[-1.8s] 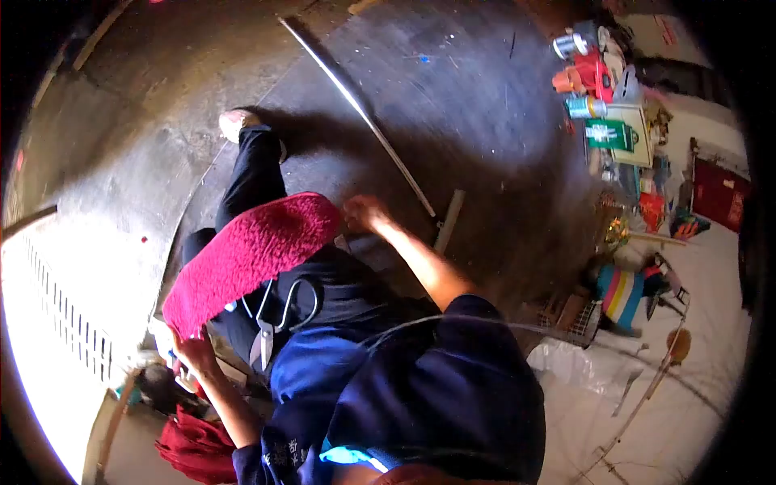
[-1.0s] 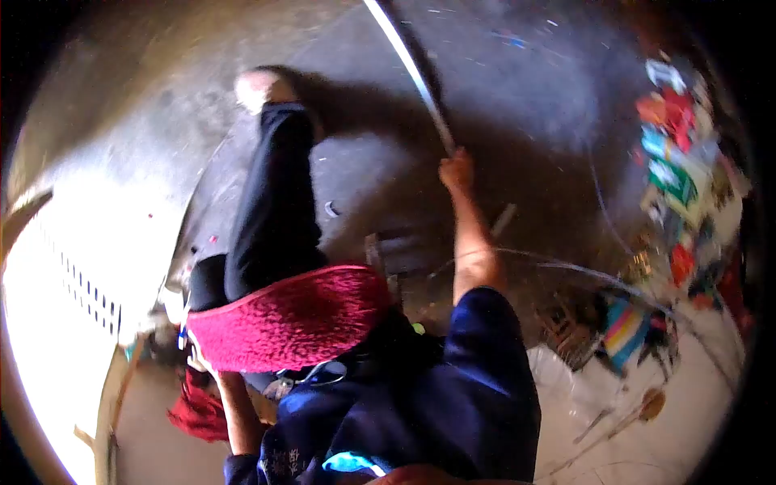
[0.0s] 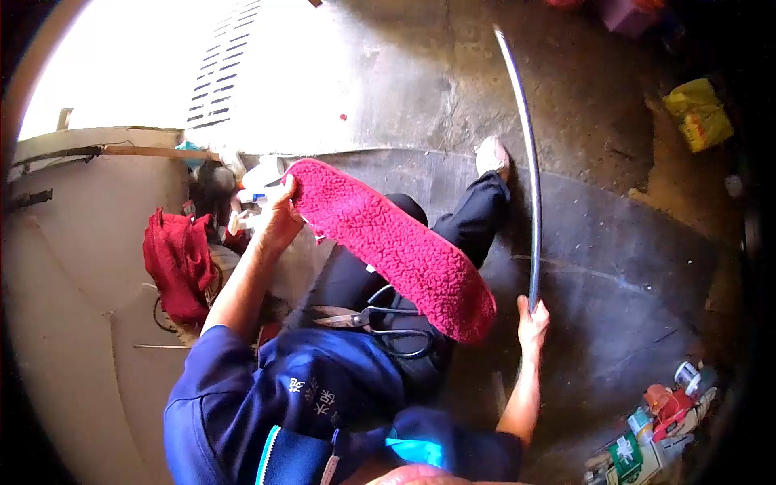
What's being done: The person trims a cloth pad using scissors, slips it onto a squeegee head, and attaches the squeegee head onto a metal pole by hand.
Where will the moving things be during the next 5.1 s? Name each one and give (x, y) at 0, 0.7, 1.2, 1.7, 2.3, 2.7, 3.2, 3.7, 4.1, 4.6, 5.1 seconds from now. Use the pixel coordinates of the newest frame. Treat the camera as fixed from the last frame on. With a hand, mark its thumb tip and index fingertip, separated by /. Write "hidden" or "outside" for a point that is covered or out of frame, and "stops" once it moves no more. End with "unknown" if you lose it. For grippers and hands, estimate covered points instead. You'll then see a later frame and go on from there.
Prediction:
pink fleece cloth pad: (394, 245) (370, 225) (374, 222) (359, 240) (392, 247) (402, 253) (398, 249) (399, 244) (390, 237) (394, 211) (454, 227)
squeegee with long metal pole: (536, 230) (655, 484) (690, 292) (487, 123) (476, 118) (479, 118) (553, 163) (570, 184) (554, 222) (676, 402) (614, 292)
left hand: (291, 181)/(304, 175) (281, 167)/(301, 155) (278, 164)/(303, 154) (265, 168)/(290, 155) (303, 186)/(328, 185) (335, 190)/(352, 183) (322, 194)/(340, 190) (344, 205)/(346, 188) (348, 195)/(352, 176) (349, 159)/(369, 147) (426, 165)/(448, 169)

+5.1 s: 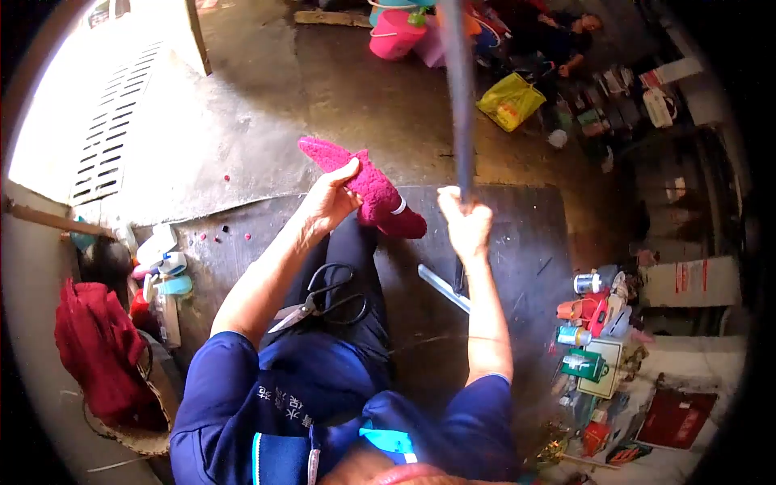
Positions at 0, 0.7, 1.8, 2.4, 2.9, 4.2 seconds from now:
pink fleece cloth pad: (373, 192) (396, 205) (375, 212) (384, 210) (388, 224) (406, 238)
squeegee with long metal pole: (464, 176) (452, 200) (435, 208) (425, 212) (422, 210) (423, 201)
left hand: (353, 161)/(364, 162) (386, 204)/(386, 179) (371, 224)/(376, 206) (368, 217)/(378, 210) (382, 239)/(385, 226) (380, 229)/(375, 211)
right hand: (442, 198)/(445, 190) (431, 220)/(425, 222) (418, 231)/(417, 237) (416, 234)/(413, 227) (419, 233)/(420, 227) (417, 234)/(423, 234)

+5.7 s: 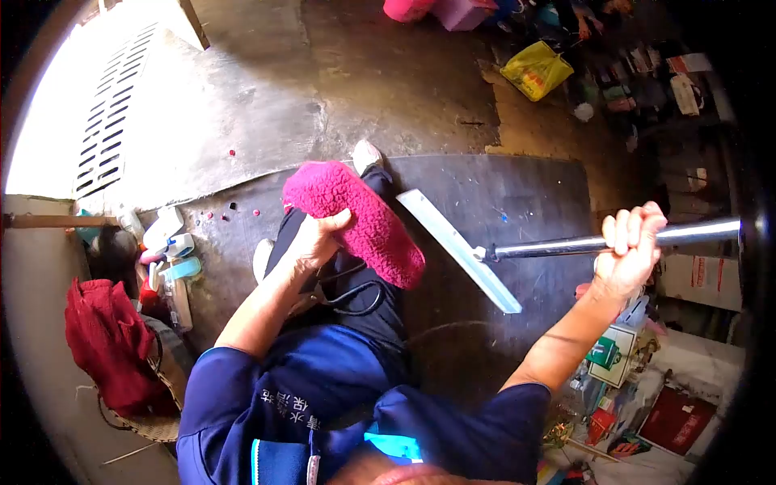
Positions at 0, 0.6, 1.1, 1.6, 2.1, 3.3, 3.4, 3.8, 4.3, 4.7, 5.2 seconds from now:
pink fleece cloth pad: (358, 216) (313, 208) (302, 216) (340, 233) (355, 234) (400, 200) (393, 191) (402, 213) (430, 241) (438, 243) (396, 233)
squeegee with long metal pole: (588, 245) (537, 209) (512, 202) (516, 211) (530, 225) (479, 194) (487, 190) (495, 202) (466, 189) (465, 191) (472, 204)
left hand: (349, 213)/(352, 190) (291, 184)/(312, 168) (238, 167)/(279, 158) (319, 218)/(325, 205) (331, 212)/(342, 199) (344, 143)/(360, 139) (330, 139)/(344, 133) (353, 186)/(351, 164) (419, 241)/(426, 201) (425, 253)/(440, 202) (359, 220)/(358, 190)
right hand: (664, 220)/(648, 212) (603, 182)/(588, 185) (582, 168)/(567, 181) (584, 191)/(571, 190) (593, 218)/(582, 211) (459, 249)/(465, 245) (466, 246)/(471, 240) (475, 241)/(467, 235) (451, 227)/(451, 219) (449, 225)/(452, 211) (452, 262)/(459, 211)

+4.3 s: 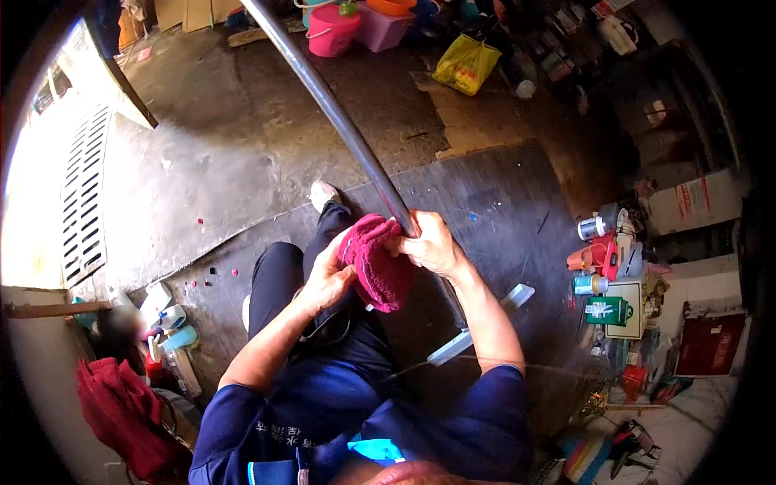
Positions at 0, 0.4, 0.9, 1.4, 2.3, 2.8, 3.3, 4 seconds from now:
pink fleece cloth pad: (376, 261) (378, 261) (338, 262) (333, 265) (326, 263) (342, 270) (361, 267) (336, 264)
squeegee with long metal pole: (394, 204) (393, 206) (403, 216) (395, 225) (364, 215) (356, 233) (387, 222) (381, 197)
left hand: (367, 264)/(364, 226) (361, 273)/(370, 223) (300, 259)/(298, 232) (282, 274)/(279, 240) (282, 287)/(274, 257) (332, 297)/(320, 234) (352, 292)/(332, 225) (323, 267)/(318, 249)
right hand: (389, 243)/(389, 235) (386, 241)/(387, 228) (396, 275)/(395, 226) (391, 280)/(384, 233) (374, 255)/(383, 240) (365, 263)/(369, 243) (400, 252)/(422, 237) (392, 224)/(399, 208)

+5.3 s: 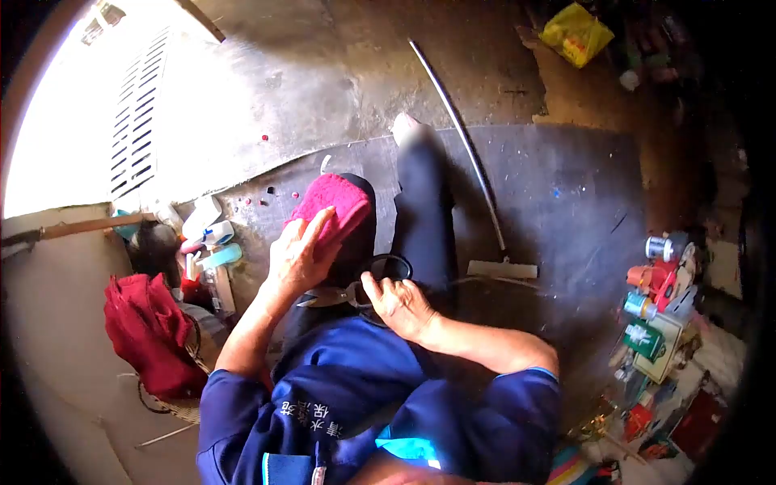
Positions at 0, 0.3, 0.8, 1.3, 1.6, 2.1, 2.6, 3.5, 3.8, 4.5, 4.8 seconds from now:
pink fleece cloth pad: (337, 204) (333, 205) (306, 208) (315, 212) (314, 210) (320, 215) (322, 220) (332, 231) stops
black-handled scissors: (354, 295) (354, 300) (401, 306) (382, 287) (377, 279) (373, 282) (377, 278) (388, 282) (392, 283) (394, 289) (393, 283)
left hand: (335, 244)/(332, 209) (328, 242)/(325, 208) (309, 248)/(309, 218) (314, 253)/(321, 226) (319, 249)/(324, 227) (319, 257)/(326, 235) (323, 263)/(332, 245) (326, 267)/(342, 248) (323, 267)/(342, 246) (330, 267)/(349, 249) (330, 267)/(350, 251)
right hand: (381, 294)/(368, 274) (378, 299)/(367, 281) (411, 314)/(390, 310) (409, 283)/(367, 293) (404, 273)/(360, 288) (397, 279)/(357, 292) (397, 275)/(357, 283) (413, 277)/(371, 286) (412, 281)/(380, 292) (416, 283)/(379, 297) (416, 275)/(377, 290)

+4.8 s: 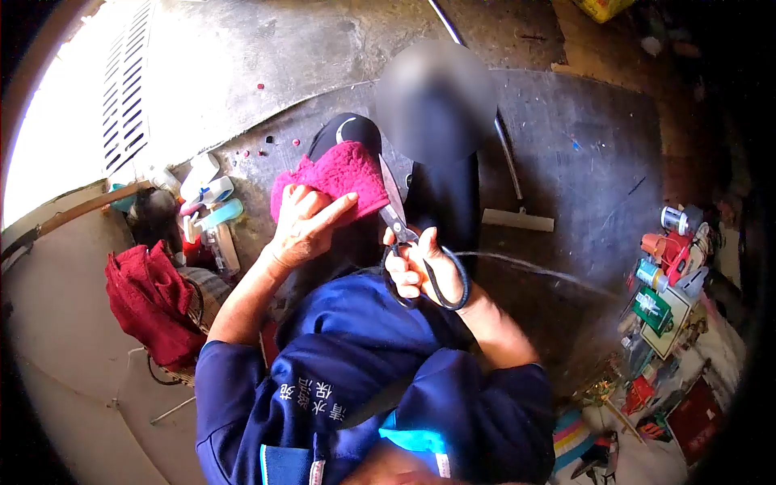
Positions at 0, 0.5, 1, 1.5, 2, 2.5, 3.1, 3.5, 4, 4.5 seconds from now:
pink fleece cloth pad: (339, 177) (343, 179) (343, 180) (350, 174) (353, 167) (373, 149) (378, 193) (385, 194) (377, 235) (386, 211)
black-handled scissors: (405, 234) (410, 243) (412, 242) (412, 227) (419, 222) (447, 156) (431, 169) (439, 165) (421, 195) (419, 196)
left hand: (332, 218)/(355, 198) (333, 220)/(357, 200) (335, 220)/(358, 200) (338, 215)/(364, 194) (342, 204)/(365, 184) (374, 205)/(352, 147) (319, 175)/(326, 164) (353, 165)/(363, 168) (383, 195)/(391, 187) (371, 215)/(373, 208)
right hand: (433, 225)/(387, 242) (431, 241)/(399, 256) (440, 233)/(391, 251) (430, 222)/(398, 239) (431, 226)/(403, 233) (370, 177)/(434, 127) (417, 226)/(411, 169) (436, 197)/(422, 171) (395, 234)/(394, 192) (389, 220)/(404, 177)

